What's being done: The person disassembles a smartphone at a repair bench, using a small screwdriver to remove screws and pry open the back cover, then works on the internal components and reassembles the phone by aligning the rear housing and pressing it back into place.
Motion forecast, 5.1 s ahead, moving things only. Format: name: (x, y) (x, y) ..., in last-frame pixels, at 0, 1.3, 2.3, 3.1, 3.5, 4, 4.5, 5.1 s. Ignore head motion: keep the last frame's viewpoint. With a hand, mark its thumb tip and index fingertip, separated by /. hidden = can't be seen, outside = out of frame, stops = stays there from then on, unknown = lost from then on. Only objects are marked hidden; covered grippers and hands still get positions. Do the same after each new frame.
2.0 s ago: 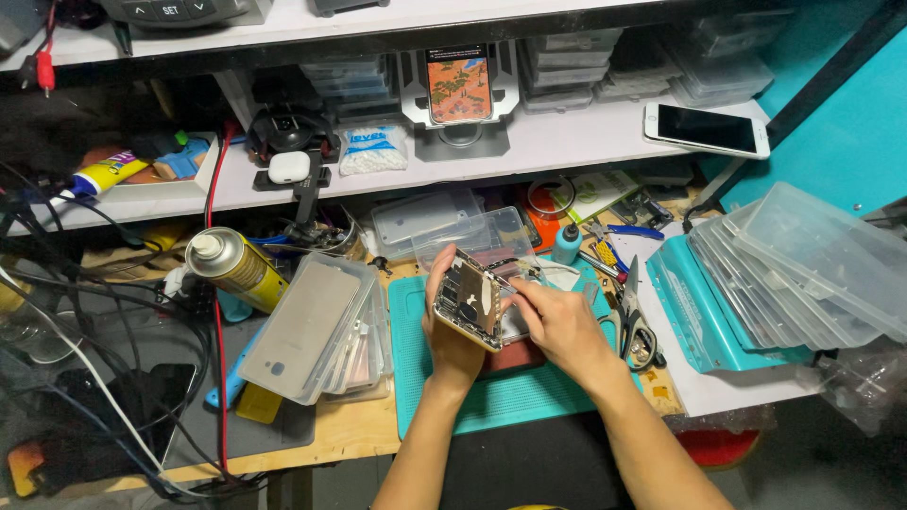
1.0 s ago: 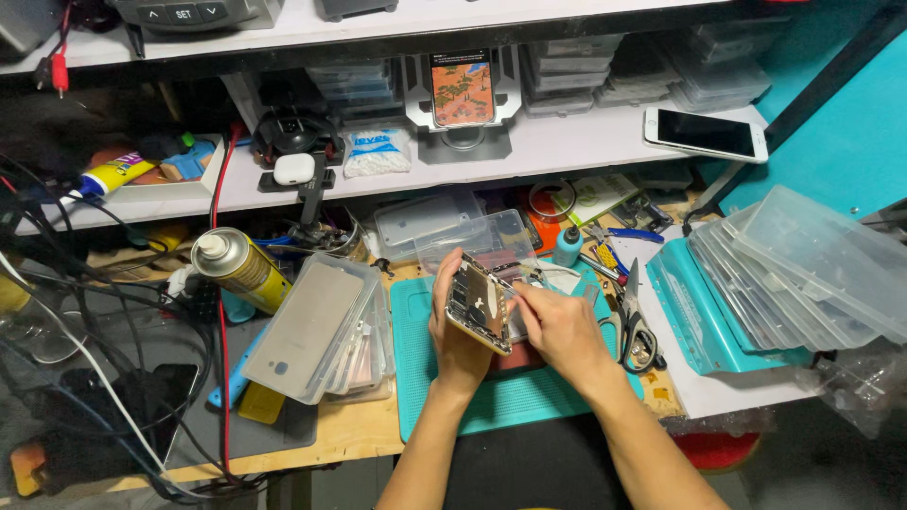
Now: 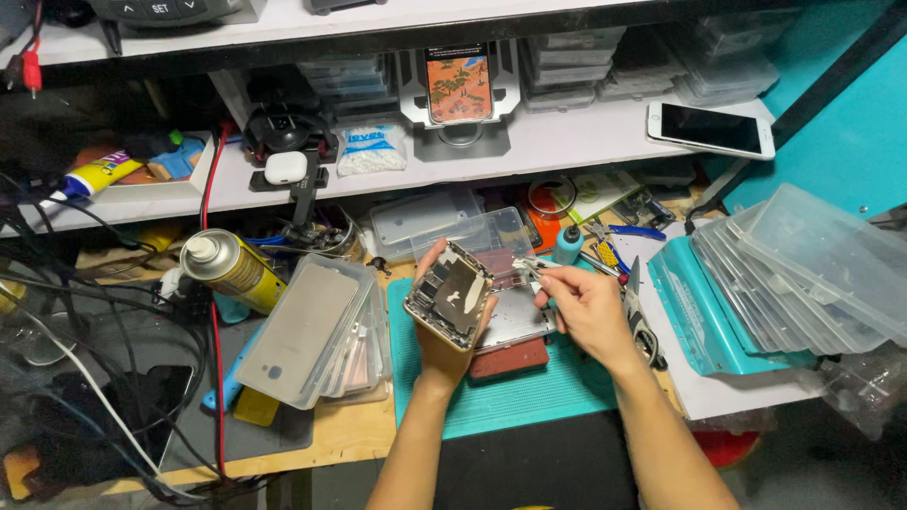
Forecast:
gold iPhone rear housing: (451, 295) (401, 267) (462, 277) (469, 272) (470, 270) (470, 274) (474, 276) (377, 262)
metal tweezers: (550, 279) (531, 290) (526, 281) (518, 288) (520, 284) (536, 281) (539, 277) (551, 282)
narrow phone logic board: hidden hidden (479, 260) (468, 252) (476, 252) (484, 238) (490, 233) (494, 275)
left hand: (496, 298)/(449, 253) (410, 280)/(426, 247) (429, 279)/(489, 272) (503, 305)/(485, 261) (506, 307)/(490, 269) (502, 305)/(490, 265) (503, 305)/(494, 264) (353, 279)/(394, 241)
right hand: (545, 280)/(534, 276) (525, 275)/(516, 270) (520, 284)/(518, 268) (510, 290)/(510, 273) (515, 283)/(517, 270) (530, 273)/(533, 264) (535, 271)/(537, 261) (554, 285)/(554, 275)

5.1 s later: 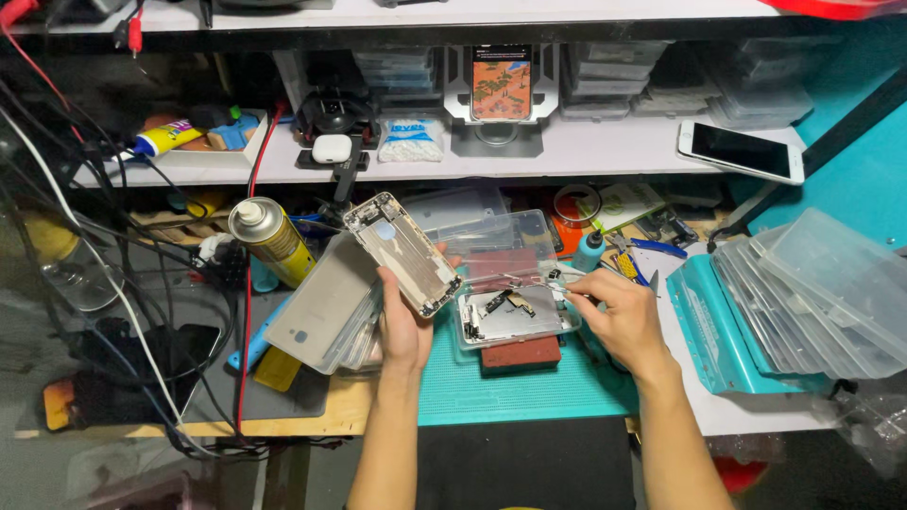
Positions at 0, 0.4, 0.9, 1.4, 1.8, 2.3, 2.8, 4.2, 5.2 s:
gold iPhone rear housing: (402, 255) (405, 259) (463, 268) (498, 289) (505, 288) (477, 267) (446, 263) (509, 307) (518, 300)
metal tweezers: (570, 292) (551, 290) (566, 274) (563, 253) (557, 253) (531, 284) (532, 288) (585, 291) (583, 294)
left hand: (378, 269)/(420, 237) (373, 270)/(420, 241) (426, 268)/(487, 260) (458, 279)/(513, 277) (474, 288)/(504, 296) (459, 266)/(470, 243) (406, 255)/(478, 228) (457, 260)/(454, 244) (513, 342)/(482, 315)
right hand: (572, 295)/(573, 285) (553, 303)/(549, 289) (556, 276)/(558, 260) (543, 257)/(540, 246) (528, 254)/(530, 257) (503, 295)/(505, 275) (506, 292)/(506, 289) (570, 294)/(580, 290) (561, 303)/(557, 306)

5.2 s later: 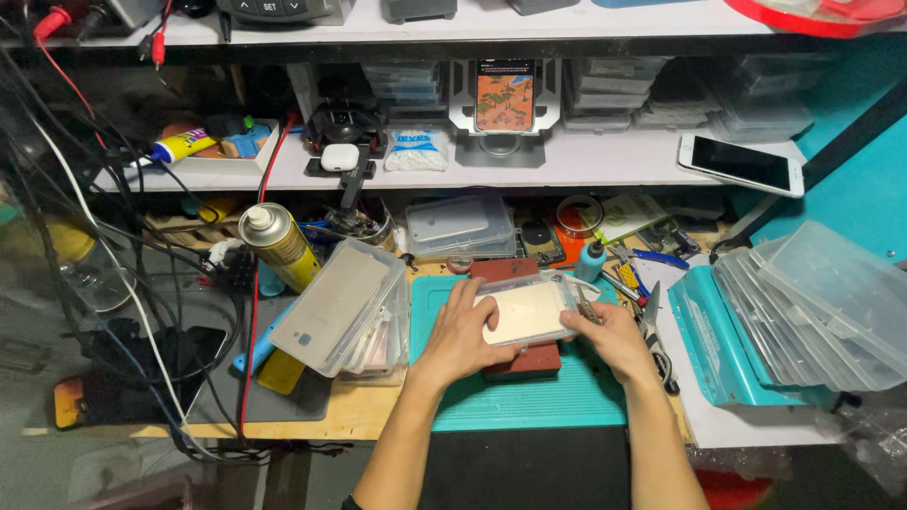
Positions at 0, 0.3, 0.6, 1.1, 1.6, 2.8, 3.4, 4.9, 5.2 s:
gold iPhone rear housing: (522, 312) (516, 297) (485, 241) (466, 224) (462, 218) (397, 238) stops
metal tweezers: (587, 306) (579, 294) (548, 229) (533, 224) (533, 228) (465, 245) (453, 243) (427, 255) (433, 260)
clear plastic case with phone parts: (524, 312) (518, 297) (470, 244) (448, 229) (449, 225) (403, 237) stops
stack of clear cases with gold Samsung phone: (336, 306) (336, 306) (336, 306) (364, 292) (369, 284) (344, 274) (345, 260) (358, 279) (366, 276)
left hand: (517, 353)/(486, 326) (513, 340)/(481, 314) (495, 289)/(473, 257) (404, 334)/(358, 285) (405, 324)/(363, 259) (367, 322)/(329, 246) (372, 295)/(325, 240) (310, 280)/(294, 250) (326, 284)/(318, 260)
right hand: (565, 315)/(560, 318) (557, 296)/(550, 294) (526, 225)/(522, 244) (506, 222)/(530, 214) (509, 234)/(534, 198) (457, 236)/(460, 232) (424, 238)/(433, 232) (399, 262)/(404, 278) (404, 263)/(422, 294)

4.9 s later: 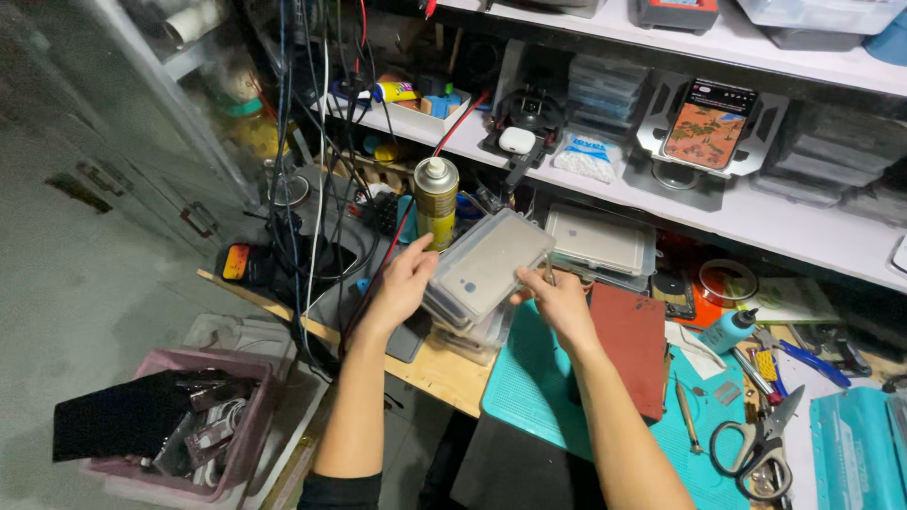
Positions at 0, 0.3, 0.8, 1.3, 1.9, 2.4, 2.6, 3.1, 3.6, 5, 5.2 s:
metal tweezers: (548, 272) (553, 279) hidden hidden hidden hidden hidden hidden hidden (712, 358) (701, 369)
stack of clear cases with gold Samsung phone: (488, 268) (497, 267) (605, 277) (595, 278) (559, 293) (491, 274) (512, 274) (597, 273) (510, 284) (496, 284) (496, 284)
clear plastic case with pink contents: hidden hidden (490, 273) (437, 266) (491, 263) (474, 324) (496, 324) (560, 292) (484, 330) hidden hidden
clear hinged plastic phone case: hidden hidden hidden (483, 294) hidden hidden hidden (491, 283) (431, 280) (636, 352) (631, 355)
bronze Samsung smartphone: hidden hidden hidden (483, 292) hidden hidden hidden (490, 282) (431, 279) (616, 349) (616, 349)
left hand: (440, 254)/(436, 224) (453, 263)/(453, 239) (492, 320)/(468, 249) (434, 309)/(412, 245) (498, 305)/(471, 248) (448, 257)/(454, 242) (460, 261)/(472, 245) (514, 329)/(480, 257) (439, 315)/(414, 259) (593, 289)/(606, 262) (577, 286)/(586, 259)
right hand: (521, 268)/(518, 285) (524, 272)/(529, 306) (633, 290)/(643, 320) (627, 291)/(639, 319) (593, 298)/(608, 325) (508, 269)/(508, 288) (523, 277)/(516, 286) (627, 284)/(603, 283) (529, 288)/(514, 302) (701, 361)/(713, 354) (680, 363)/(693, 365)

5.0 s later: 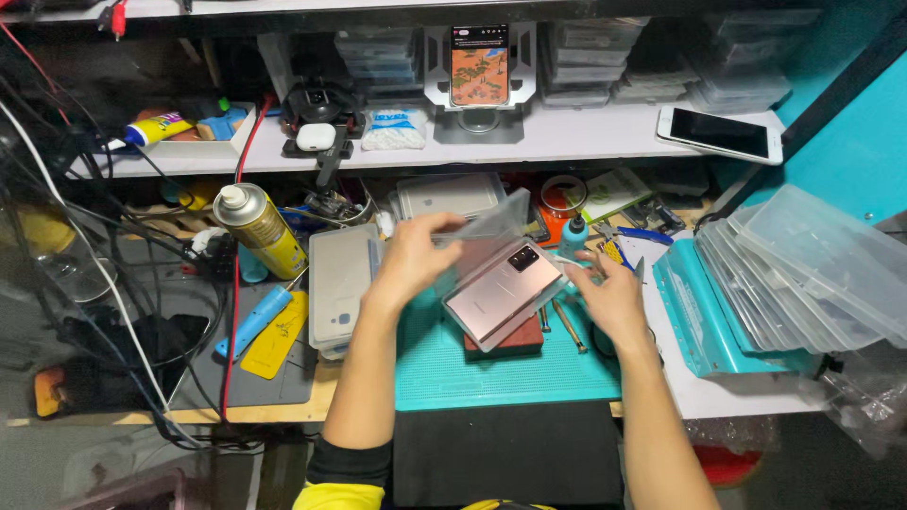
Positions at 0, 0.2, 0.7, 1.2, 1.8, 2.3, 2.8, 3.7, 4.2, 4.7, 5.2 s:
metal tweezers: (578, 265) (574, 278) (580, 293) (589, 286) (542, 270) (522, 267) (554, 270) (578, 259) (556, 245) (523, 251) (507, 278)
bronze Samsung smartphone: (502, 292) (502, 292) (507, 295) (495, 260) (491, 242) (469, 256) (466, 262) (441, 265) (417, 267) (411, 270) (429, 277)
phone back cover with black inner side: (502, 292) (502, 292) (507, 295) (495, 260) (495, 242) (481, 250) (502, 248) (517, 241) (509, 261) (489, 275) (503, 301)
left hand: (458, 249)/(461, 219) (443, 252)/(440, 225) (490, 330)/(482, 298) (475, 279)/(479, 261) (488, 253)/(497, 234) (471, 258)/(480, 242) (472, 269)/(480, 242) (417, 264)/(451, 243) (388, 270)/(416, 240) (387, 277)/(412, 242) (388, 273)/(434, 246)
right hand: (570, 271)/(579, 261) (556, 280)/(568, 276) (558, 300)/(568, 304) (567, 284)/(567, 287) (502, 278)/(506, 241) (498, 268)/(494, 249) (536, 264)/(537, 249) (562, 254)/(563, 243) (553, 248)/(540, 235) (526, 254)/(511, 243) (507, 273)/(504, 259)

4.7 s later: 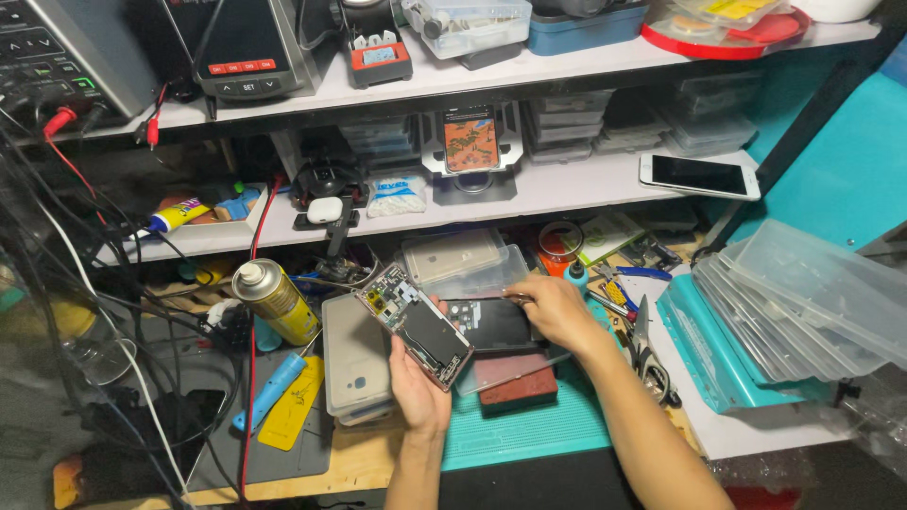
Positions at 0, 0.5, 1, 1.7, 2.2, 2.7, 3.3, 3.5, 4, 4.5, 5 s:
metal tweezers: (523, 297) (510, 323) (551, 309) (553, 317) (540, 320) (512, 341) (526, 251) (510, 252) (587, 307) (574, 314) (574, 314)
bronze Samsung smartphone: (415, 326) (433, 331) (449, 334) (455, 333) (446, 329) (406, 318) (405, 318) (424, 325) (468, 316) (471, 305) (461, 296)
phone back cover with black inner side: (492, 324) (507, 350) (515, 358) (515, 358) (515, 358) (489, 345) (492, 284) (485, 287) (512, 290) stops
small metal screwdriver: (580, 374) (580, 374) (580, 374) (580, 374) (580, 374) (580, 374) (580, 374) (580, 374) (580, 374) (561, 348) (542, 323)
left hand: (392, 335)/(414, 299) (392, 332)/(436, 301) (407, 332)/(457, 308) (414, 331)/(466, 307) (402, 326)/(457, 304) (361, 322)/(410, 290) (361, 325)/(407, 286) (384, 327)/(427, 294) (437, 313)/(471, 289) (477, 318)/(483, 287) (474, 315)/(466, 294)
right hand: (526, 300)/(510, 291) (509, 320)/(505, 307) (538, 310)/(540, 297) (536, 322)/(537, 310) (532, 331)/(529, 310) (501, 361)/(502, 318) (535, 258)/(524, 251) (521, 258)/(510, 248) (580, 315)/(585, 299) (573, 357)/(581, 350) (546, 328)/(540, 321)

